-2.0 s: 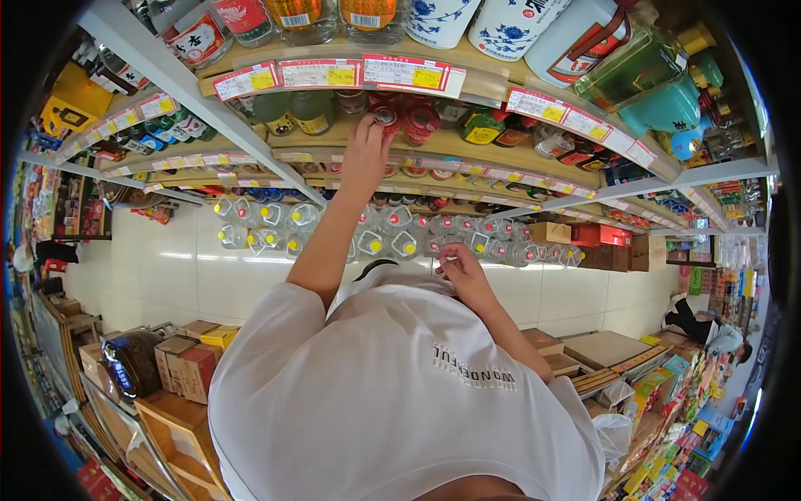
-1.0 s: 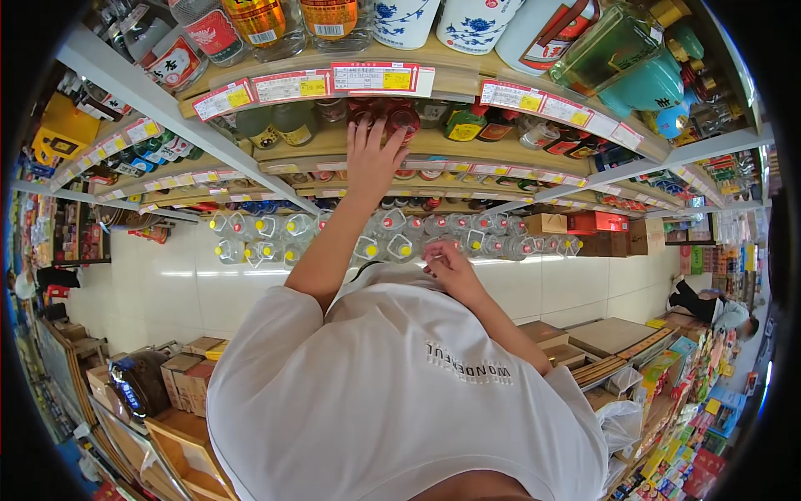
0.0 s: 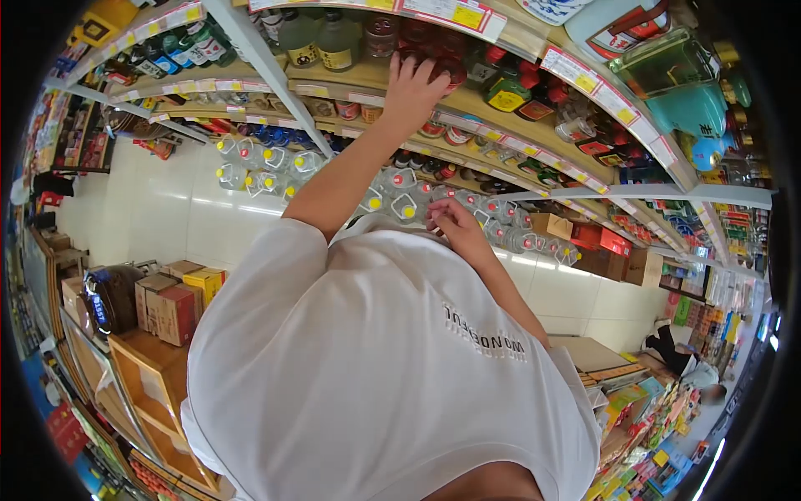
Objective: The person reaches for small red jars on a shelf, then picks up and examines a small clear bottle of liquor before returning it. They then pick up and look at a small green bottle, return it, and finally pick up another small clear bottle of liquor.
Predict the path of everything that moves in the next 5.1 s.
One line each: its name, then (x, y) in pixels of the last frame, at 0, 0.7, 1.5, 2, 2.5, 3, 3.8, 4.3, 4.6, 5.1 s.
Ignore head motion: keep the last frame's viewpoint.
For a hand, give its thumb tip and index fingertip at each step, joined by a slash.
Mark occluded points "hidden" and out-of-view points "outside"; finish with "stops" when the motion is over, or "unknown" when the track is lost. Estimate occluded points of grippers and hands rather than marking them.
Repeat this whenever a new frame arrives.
left hand: (446, 92)/(446, 76) (418, 89)/(385, 56) (419, 82)/(404, 57) (422, 82)/(404, 55) (435, 91)/(428, 58) (454, 95)/(459, 77) (445, 90)/(456, 61) (418, 86)/(394, 55) (409, 85)/(398, 55) (405, 87)/(398, 56)
right hand: (435, 217)/(430, 209) (426, 228)/(423, 221) (441, 228)/(435, 224) (452, 220)/(447, 212) (452, 224)/(446, 219) (459, 223)/(455, 217) (466, 221)/(460, 216) (448, 223)/(443, 217) (448, 220)/(445, 213) (450, 216)/(446, 211)

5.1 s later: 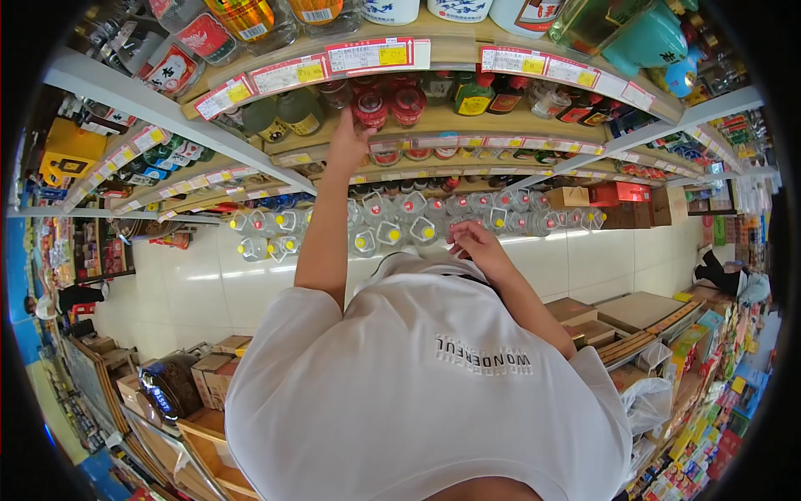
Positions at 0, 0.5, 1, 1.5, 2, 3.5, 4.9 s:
left hand: (374, 129)/(357, 103) (379, 129)/(355, 104) (414, 125)/(406, 93) (416, 119)/(409, 99) (414, 120)/(407, 95) (384, 111)/(375, 87) (385, 111)/(368, 81)
right hand: (456, 238)/(451, 233) (460, 242)/(454, 237) (466, 236)/(460, 232) (475, 238)/(469, 233) (465, 247)/(458, 242) (453, 234)/(446, 232) (470, 248)/(463, 247)

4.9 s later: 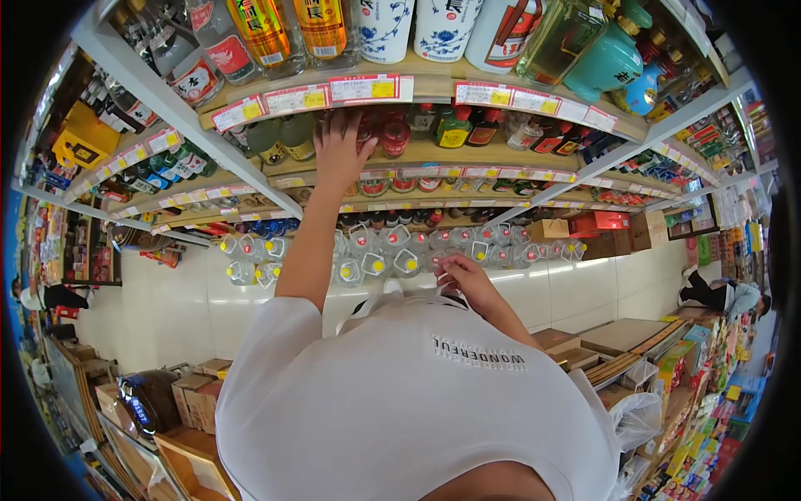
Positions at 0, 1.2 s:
left hand: (375, 140)/(361, 113) (364, 158)/(358, 135)
right hand: (447, 265)/(441, 265) (466, 271)/(459, 271)

